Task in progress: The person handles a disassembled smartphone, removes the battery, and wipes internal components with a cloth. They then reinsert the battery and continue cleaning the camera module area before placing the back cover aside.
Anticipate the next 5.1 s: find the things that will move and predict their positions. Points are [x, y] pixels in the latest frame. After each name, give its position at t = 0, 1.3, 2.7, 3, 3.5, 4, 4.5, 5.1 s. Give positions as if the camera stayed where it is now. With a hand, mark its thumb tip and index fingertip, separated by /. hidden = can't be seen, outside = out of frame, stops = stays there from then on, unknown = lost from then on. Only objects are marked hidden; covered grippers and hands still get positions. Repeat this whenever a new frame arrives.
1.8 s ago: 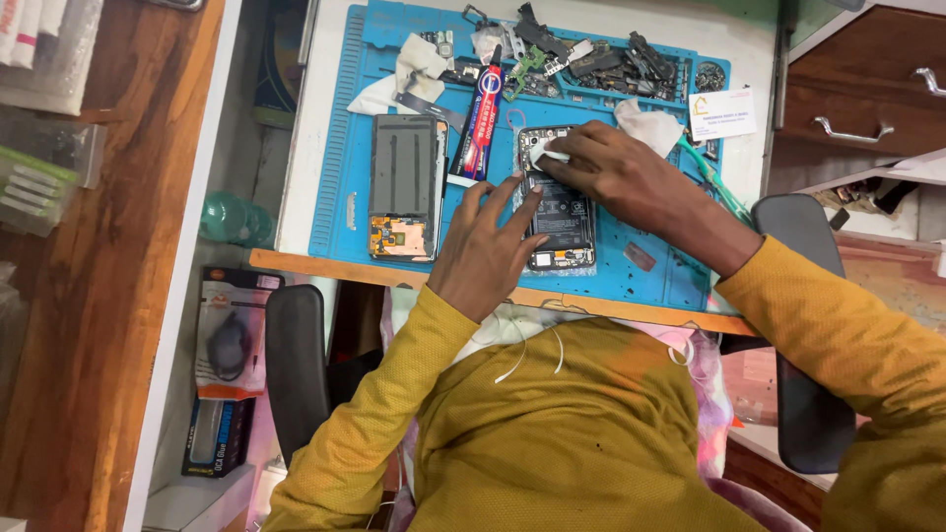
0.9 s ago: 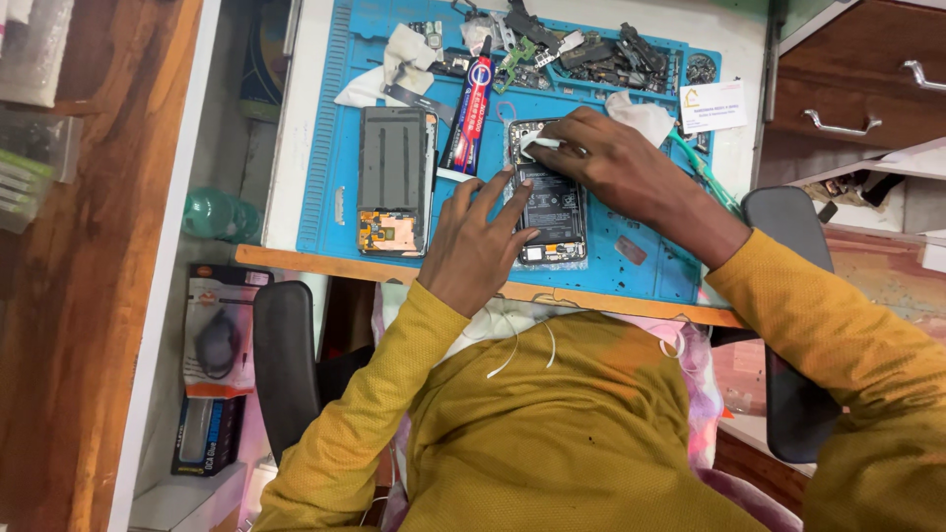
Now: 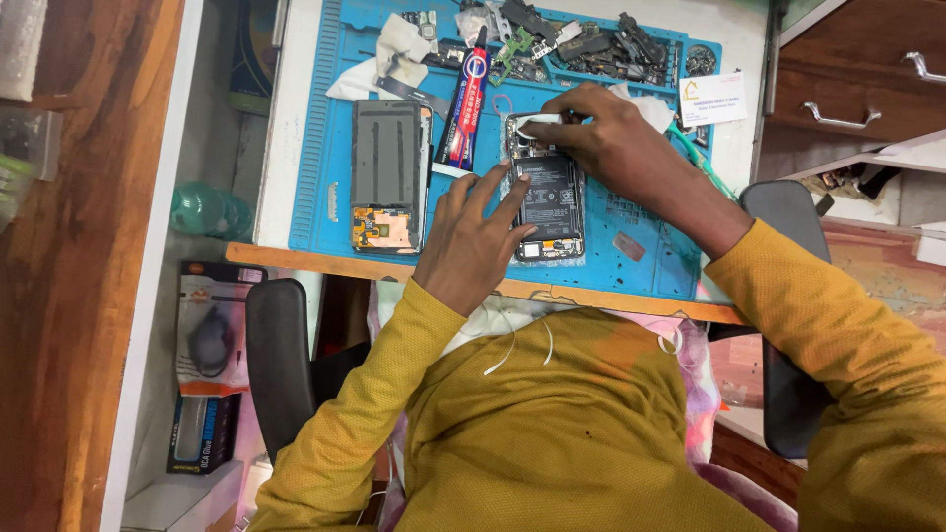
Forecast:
small white cleaning wipe: [534, 124] [531, 146] [534, 149] [559, 118] [537, 132] stops
right hand: [561, 147]/[530, 128] [562, 172]/[537, 159] [563, 172]/[538, 157] [577, 143]/[554, 127] [556, 153]/[532, 137] stops

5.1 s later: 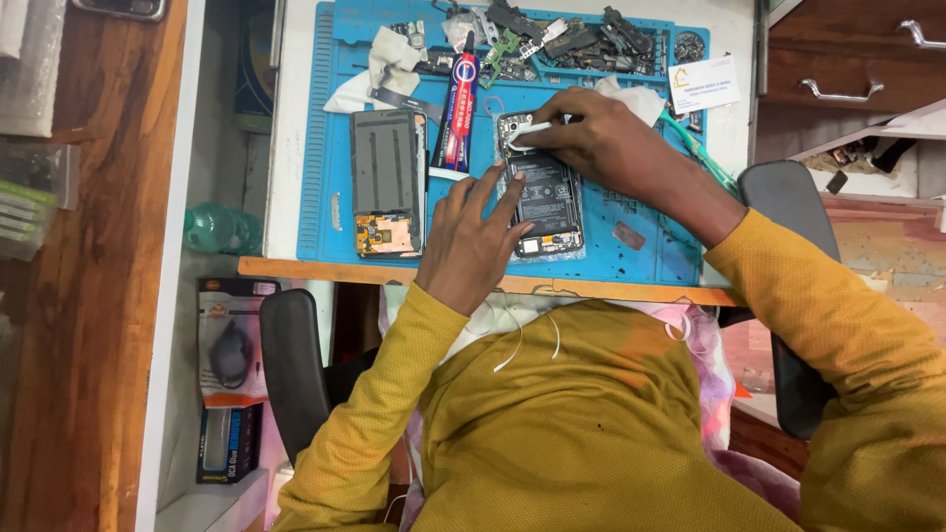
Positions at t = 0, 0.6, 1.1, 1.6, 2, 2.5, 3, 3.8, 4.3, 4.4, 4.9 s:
small white cleaning wipe: [523, 134] [542, 105] [523, 121] [520, 123] [525, 133] [522, 130] [522, 135] [525, 134] [529, 133] [527, 134] [557, 79]
right hand: [548, 153]/[519, 140] [559, 127]/[533, 108] [543, 137]/[520, 124] [546, 141]/[520, 130] [556, 152]/[522, 141] [553, 151]/[520, 140] [551, 153]/[519, 143] [556, 150]/[525, 140] [560, 151]/[525, 143] [560, 153]/[526, 145] [562, 100]/[552, 77]

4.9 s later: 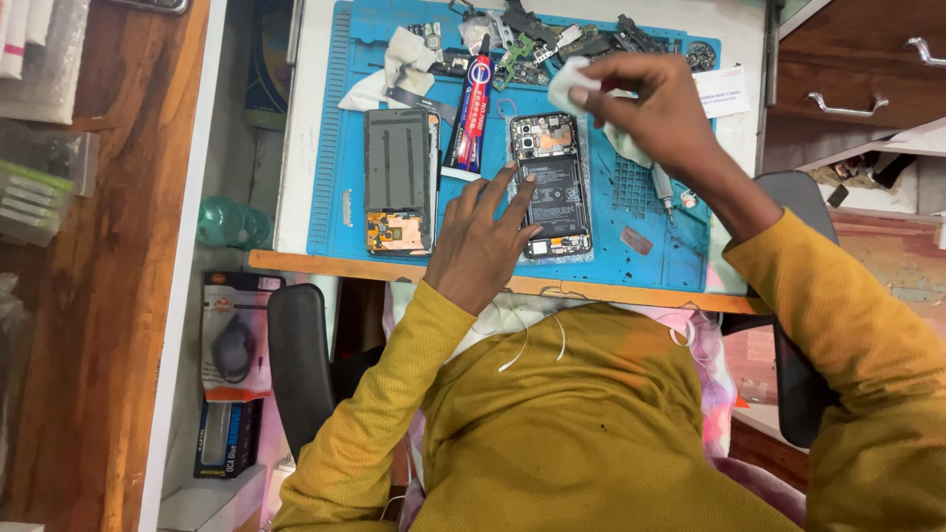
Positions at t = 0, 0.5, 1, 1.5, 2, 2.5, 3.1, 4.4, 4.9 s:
small white cleaning wipe: [571, 86] [510, 46] stops
black phone back cover frame: hidden hidden hidden outside outside [702, 67] [609, 133] [608, 166] [608, 166]
right hand: [575, 106]/[566, 84] [506, 42]/[506, 27] [581, 17]/outside outside outside [726, 111]/[705, 129] [642, 176]/[641, 197] [537, 115]/[552, 102] [540, 110]/[544, 98]

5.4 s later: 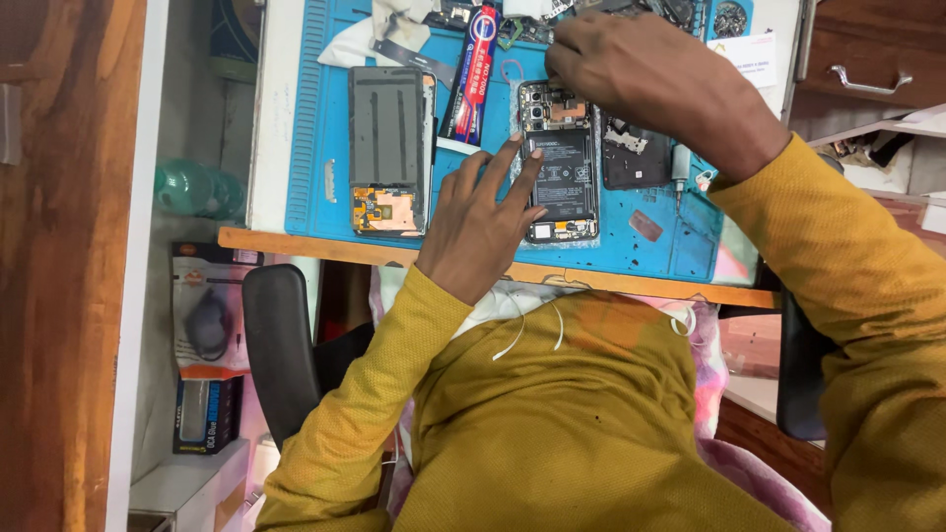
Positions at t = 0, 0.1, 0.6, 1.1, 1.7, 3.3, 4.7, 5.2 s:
tiny phone camera module: hidden hidden hidden hidden hidden hidden [627, 95] [554, 85]
right hand: [569, 78]/[570, 59] [575, 74]/[570, 58] [557, 88]/[568, 69] [572, 81]/[572, 64] [557, 89]/[576, 72] [820, 16]/[823, 24] [640, 100]/[644, 94] [573, 91]/[566, 79]

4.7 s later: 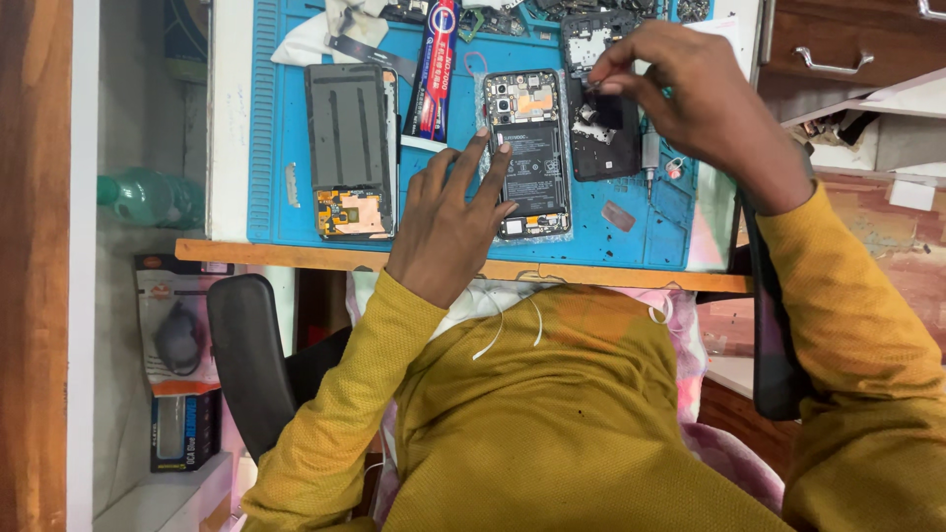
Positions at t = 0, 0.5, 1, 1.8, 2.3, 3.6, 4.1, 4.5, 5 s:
small white cleaning wipe: outside outside outside outside outside [573, 67] [527, 111] [497, 155] [512, 174]
tiny phone camera module: [590, 81] [517, 74] [518, 77] [540, 58] [557, 43] [630, 46] [604, 241] [604, 241] [605, 227]
left hand: [513, 212]/[503, 149] [510, 208]/[500, 144] [512, 206]/[498, 142] [512, 207]/[500, 143] [489, 125]/[483, 85] [540, 72]/[531, 63] [494, 128]/[497, 112] [458, 164]/[462, 155] [479, 189]/[481, 179]
right hand: [604, 86]/[607, 79] [537, 79]/[529, 67] [534, 76]/[527, 70] [544, 89]/[524, 68] [578, 40]/[567, 49] [672, 39]/[657, 37] [667, 73]/[657, 68] [612, 251]/[600, 237] [611, 245]/[597, 236]

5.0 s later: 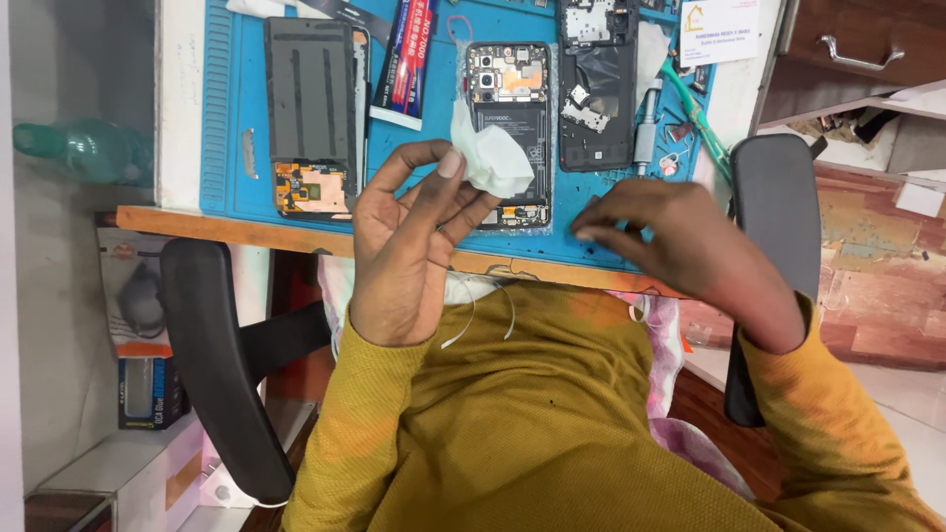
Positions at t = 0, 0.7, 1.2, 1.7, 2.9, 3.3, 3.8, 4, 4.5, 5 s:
small white cleaning wipe: [491, 154] [554, 208] [563, 227] [531, 226] [546, 231] [569, 223] [576, 227] [578, 220] [550, 237] [563, 241]
tiny phone camera module: [580, 219] [584, 198] [571, 214] [557, 230] [586, 219] hidden hidden hidden [589, 224] [587, 220]
left hand: [451, 168]/[456, 157] [537, 239]/[529, 209] [554, 249]/[542, 211] [503, 228]/[512, 207] [530, 244]/[512, 205] [559, 251]/[538, 215] [562, 252]/[550, 218] [561, 252]/[549, 215] [516, 229]/[523, 214] [543, 241]/[530, 217]
right hand: [596, 235]/[583, 224] [611, 196]/[592, 191] [586, 227]/[576, 215] [586, 227]/[569, 218] [623, 222]/[601, 219] [608, 234]/[599, 229] [599, 238]/[598, 224] [605, 233]/[598, 226] [625, 221]/[602, 219] [623, 217]/[596, 222]

